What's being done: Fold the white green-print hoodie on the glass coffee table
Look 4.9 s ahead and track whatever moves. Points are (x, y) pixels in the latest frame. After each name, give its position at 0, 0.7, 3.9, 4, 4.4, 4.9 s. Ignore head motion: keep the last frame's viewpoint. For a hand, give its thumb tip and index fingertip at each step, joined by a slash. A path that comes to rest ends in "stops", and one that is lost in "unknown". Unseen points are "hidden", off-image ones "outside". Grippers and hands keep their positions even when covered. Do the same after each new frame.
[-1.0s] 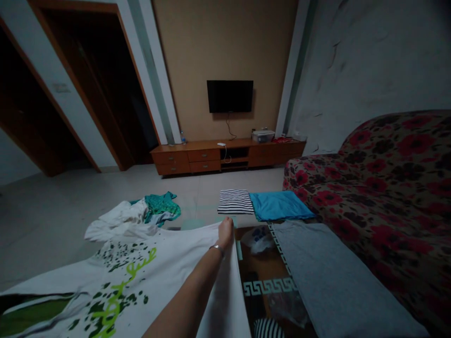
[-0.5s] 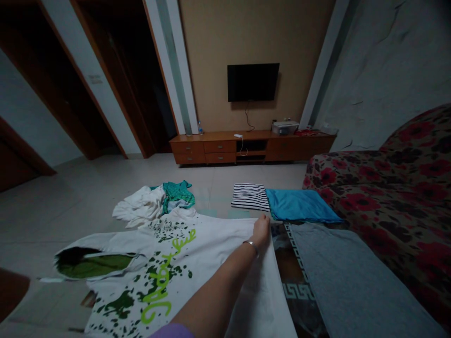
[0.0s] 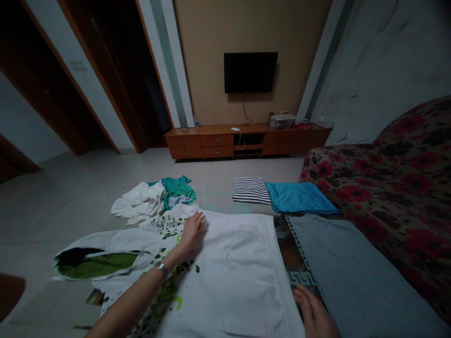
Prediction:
white hoodie with green print: (201, 272) (195, 267) (186, 309) (184, 305) (175, 280) (175, 282)
left hand: (205, 223)/(207, 217) (196, 217)/(196, 209) outside outside (31, 314)/(20, 305) (22, 337)/(47, 313)
right hand: (292, 278)/(286, 270) (256, 217)/(259, 211) unknown

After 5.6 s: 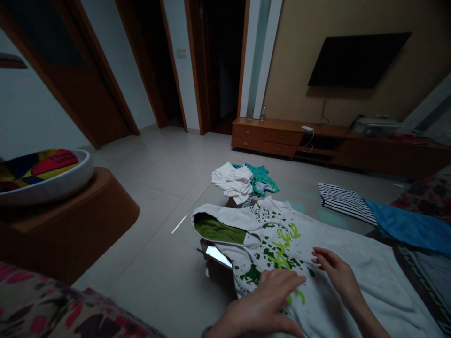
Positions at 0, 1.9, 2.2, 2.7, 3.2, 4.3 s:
white hoodie with green print: (307, 258) (288, 244) (290, 246) (291, 253) (293, 265) (296, 270)
left hand: (297, 323)/(302, 282) (207, 240)/(210, 227) (197, 211)/(194, 208) (199, 210)/(196, 211) (202, 210)/(197, 211) (220, 266)/(233, 260)
right hand: (318, 257)/(315, 252) (224, 196)/(221, 193) (232, 199)/(231, 198) (215, 218)/(214, 210) outside/(272, 323) outside/(276, 332)

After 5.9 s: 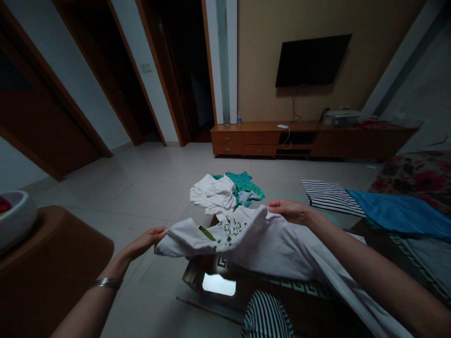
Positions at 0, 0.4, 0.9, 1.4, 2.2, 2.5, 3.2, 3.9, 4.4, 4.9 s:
white hoodie with green print: (271, 244) (263, 238) (260, 240) (256, 234) (285, 260) (288, 269) (306, 282) (318, 285) (324, 280) (321, 285)
left hand: (169, 235)/(168, 241) (171, 238)/(173, 238) (149, 251)/(163, 243) (194, 257)/(205, 246) (230, 277)/(235, 275) (247, 263)/(253, 257) (278, 229)/(277, 230) (317, 249)/(323, 241) (401, 324)/(397, 290) (309, 262)/(302, 243)
right hand: (267, 213)/(267, 216) (253, 209)/(259, 210) (251, 204)/(255, 208) (400, 322)/(369, 303) (430, 291)/(433, 301) (449, 325)/(421, 305) outside (437, 301)/(434, 290) (424, 267)/(420, 257) (434, 306)/(426, 288)

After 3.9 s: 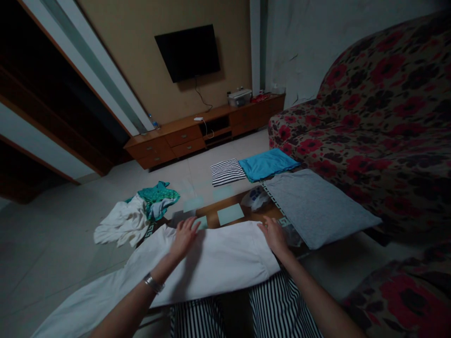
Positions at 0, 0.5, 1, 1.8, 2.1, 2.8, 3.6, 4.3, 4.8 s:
white hoodie with green print: (194, 263) (195, 257) (204, 258) (187, 267) (185, 266) (185, 270) (179, 269) (179, 266) (180, 266)
left hand: (195, 235)/(201, 225) (241, 254)/(238, 233) (195, 246)/(190, 234) (131, 278)/(135, 272) (144, 261)/(147, 258) (147, 262)/(151, 253) (153, 234)/(153, 234) (144, 274)/(148, 260) (139, 267)/(140, 268)
right hand: (260, 225)/(262, 218) (254, 208)/(254, 202) (262, 228)/(262, 218) (184, 227)/(190, 227) (179, 235)/(177, 235) (176, 240)/(171, 244) (176, 249)/(173, 254) (181, 228)/(183, 231) (182, 231)/(186, 229)

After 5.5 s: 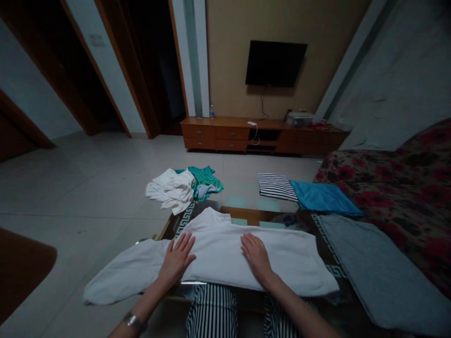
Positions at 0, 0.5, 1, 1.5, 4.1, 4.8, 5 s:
white hoodie with green print: (218, 255) (218, 255) (218, 255) (230, 269) (251, 271) (264, 266) (262, 265)
left hand: (194, 254)/(197, 238) (211, 243)/(215, 232) (222, 249)/(221, 234) (90, 316)/(82, 316) (213, 269)/(216, 255) (208, 251)/(215, 236) (216, 253)/(221, 240)
right hand: (245, 246)/(243, 238) (288, 241)/(287, 231) (309, 252)/(306, 243) (179, 289)/(171, 273) (201, 232)/(201, 224) (220, 263)/(215, 262) (221, 249)/(216, 245)

